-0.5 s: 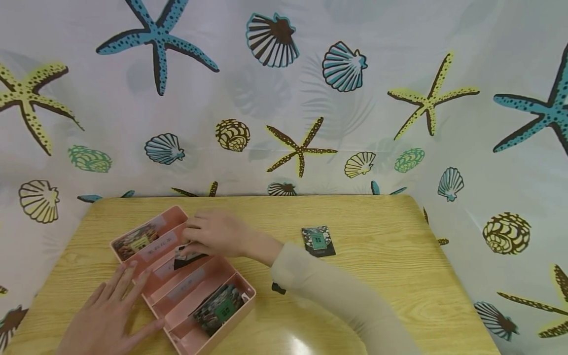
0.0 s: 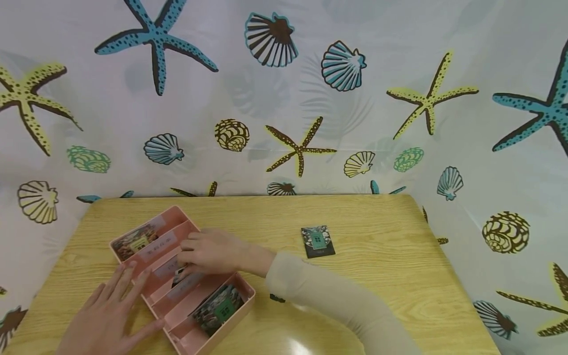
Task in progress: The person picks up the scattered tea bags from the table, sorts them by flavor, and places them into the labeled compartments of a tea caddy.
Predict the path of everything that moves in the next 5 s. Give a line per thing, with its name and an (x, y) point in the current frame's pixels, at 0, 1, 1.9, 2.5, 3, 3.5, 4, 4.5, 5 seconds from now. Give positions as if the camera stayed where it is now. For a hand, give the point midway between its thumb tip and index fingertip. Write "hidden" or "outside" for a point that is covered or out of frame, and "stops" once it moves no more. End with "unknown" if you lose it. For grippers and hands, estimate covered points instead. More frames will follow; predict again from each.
teal-label tea bag: (318, 241) (318, 241) (318, 241) (318, 241) (318, 241) (316, 242) (314, 244) (314, 244) (291, 235)
right hand: (179, 260) (219, 246) (264, 232) (284, 231) (291, 232) (290, 232) (289, 230) (288, 227) (272, 224)

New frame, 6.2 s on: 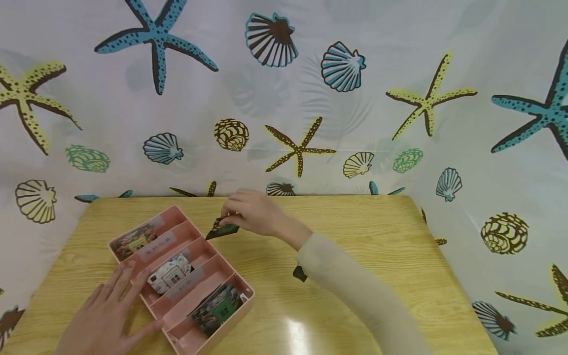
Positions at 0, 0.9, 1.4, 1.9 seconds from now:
teal-label tea bag: (223, 228) (175, 236) (167, 250) (161, 251)
right hand: (215, 217) (166, 224) (160, 242) (170, 240)

